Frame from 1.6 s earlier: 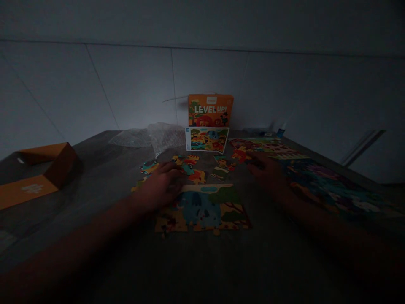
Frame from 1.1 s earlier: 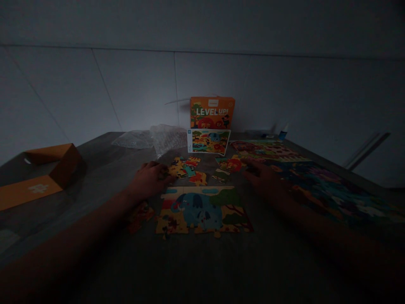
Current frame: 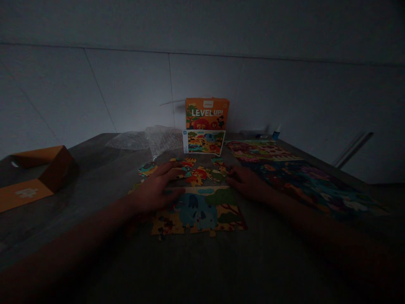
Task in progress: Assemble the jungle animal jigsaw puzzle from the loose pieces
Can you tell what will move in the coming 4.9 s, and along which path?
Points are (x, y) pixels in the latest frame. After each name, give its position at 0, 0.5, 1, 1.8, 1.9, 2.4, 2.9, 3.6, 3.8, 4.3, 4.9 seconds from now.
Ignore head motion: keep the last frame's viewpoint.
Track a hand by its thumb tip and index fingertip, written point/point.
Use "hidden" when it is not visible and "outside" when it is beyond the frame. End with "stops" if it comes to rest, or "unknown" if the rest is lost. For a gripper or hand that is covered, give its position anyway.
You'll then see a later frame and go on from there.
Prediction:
plant and lion cub puzzle piece: (223, 172) (231, 176) (226, 200) (230, 215) (234, 220) (241, 253) (243, 254) (243, 254) (243, 254) (243, 253) (242, 251)
left hand: (182, 190)/(185, 175) (183, 236)/(200, 202) stops
right hand: (228, 179)/(228, 178) (233, 177)/(232, 166) (227, 187)/(219, 176) (227, 199)/(225, 201) (227, 205)/(228, 207) (234, 237)/(247, 228) (232, 226)/(247, 221) (231, 231)/(248, 223) (232, 231)/(247, 223) (233, 230)/(248, 222) (231, 225)/(247, 220)

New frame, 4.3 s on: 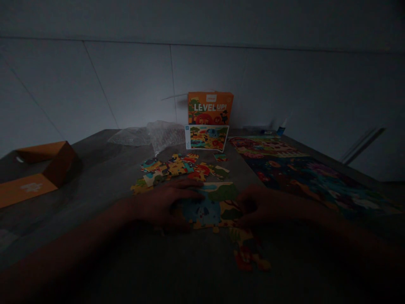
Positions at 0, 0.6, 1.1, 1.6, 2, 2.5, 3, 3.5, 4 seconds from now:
left hand: (185, 229)/(202, 198) (185, 230)/(203, 198) (186, 229)/(202, 198) (189, 213)/(201, 197) (188, 213)/(200, 197) (188, 213)/(201, 196) (188, 213)/(202, 196) (216, 252)/(239, 231) (213, 254)/(231, 249)
right hand: (236, 226)/(252, 219) (235, 222)/(251, 217) (236, 221)/(251, 216) (235, 219)/(250, 213) (235, 218)/(251, 214) (236, 220)/(252, 215) (234, 222)/(251, 217) unknown

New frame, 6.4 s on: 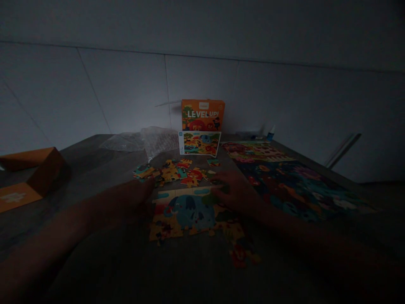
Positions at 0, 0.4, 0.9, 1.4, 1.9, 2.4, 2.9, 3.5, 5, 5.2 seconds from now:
plant and lion cub puzzle piece: (240, 245) (240, 245) (240, 245) (235, 261) (232, 260) (237, 272) stops
dark red and orange puzzle piece: hidden hidden hidden (195, 197) (197, 192) (208, 180) (223, 173) (219, 175) hidden hidden
assembled elephant puzzle section: (194, 212) (194, 212) (194, 212) (191, 219) (190, 221) (188, 224) stops
right hand: (214, 189)/(211, 181) (207, 198)/(210, 180) (212, 199)/(219, 187) (198, 205)/(199, 201) (202, 201)/(200, 192) (210, 187)/(211, 175) (224, 174)/(226, 167) (224, 176)/(223, 172) (214, 187)/(209, 181) (214, 189)/(209, 183)

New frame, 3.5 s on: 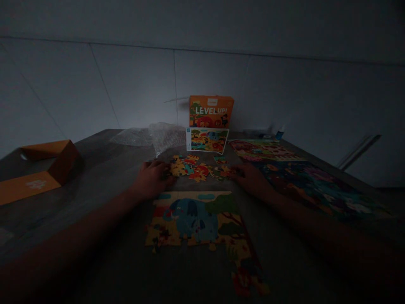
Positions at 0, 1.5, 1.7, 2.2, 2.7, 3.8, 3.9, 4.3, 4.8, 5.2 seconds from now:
red and orange lion puzzle piece: (202, 171) (202, 171) (202, 171) (202, 171) (201, 172) (207, 240) (210, 245) (212, 253) (211, 255) (212, 250)
assembled elephant puzzle section: (194, 218) (194, 218) (194, 218) (194, 218) (195, 215) (195, 209) stops
left hand: (174, 178)/(171, 167) (171, 175)/(169, 166) (175, 176)/(179, 168) (184, 253)/(210, 206) (188, 239)/(208, 205) (190, 240)/(206, 220) (189, 246)/(205, 224) (187, 260)/(204, 231) (188, 259)/(209, 233) (189, 256)/(206, 229)
right hand: (230, 174)/(229, 170) (220, 184)/(216, 178) (220, 185)/(215, 179) (207, 170)/(215, 174) (203, 177)/(204, 169) (215, 222)/(212, 221) (216, 224)/(214, 222) (215, 233)/(214, 222) (219, 238)/(213, 222) (220, 237)/(213, 221)

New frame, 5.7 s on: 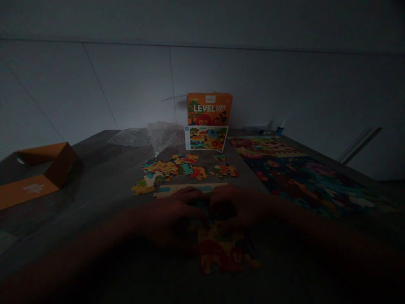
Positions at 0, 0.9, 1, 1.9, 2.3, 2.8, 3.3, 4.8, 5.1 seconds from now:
left hand: (191, 256)/(208, 228) (190, 255)/(208, 229) (191, 256)/(208, 228) (191, 255)/(209, 230) (191, 256)/(207, 230) (191, 256)/(207, 230) (191, 255)/(202, 232) stops
right hand: (221, 237)/(213, 220) (227, 244)/(212, 222) (228, 242)/(212, 221) (226, 244)/(211, 222) (225, 243)/(211, 221) (225, 243)/(212, 221) (224, 240)/(211, 221) stops

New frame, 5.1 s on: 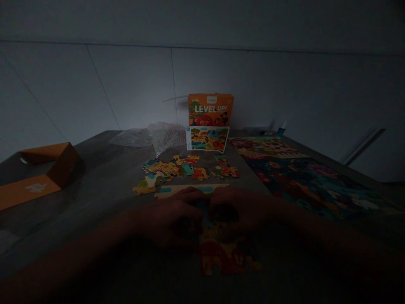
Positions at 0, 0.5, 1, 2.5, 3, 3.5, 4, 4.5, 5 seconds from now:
yellow puzzle piece with grass tufts: hidden hidden (169, 169) (170, 169) (173, 168) (197, 186) (198, 188) (200, 192) (200, 192)
left hand: (193, 251)/(204, 235) (194, 251)/(206, 234) (194, 250)/(206, 234) (172, 174)/(167, 170) (175, 173)/(171, 167) (193, 197)/(196, 178) (192, 201)/(199, 177) (192, 204)/(199, 179) (193, 206)/(199, 181)
right hand: (225, 241)/(212, 221) (225, 241)/(212, 221) (225, 240)/(212, 221) (224, 242)/(214, 223) (222, 239)/(213, 222) (205, 192)/(205, 194) (207, 188)/(212, 194) stops

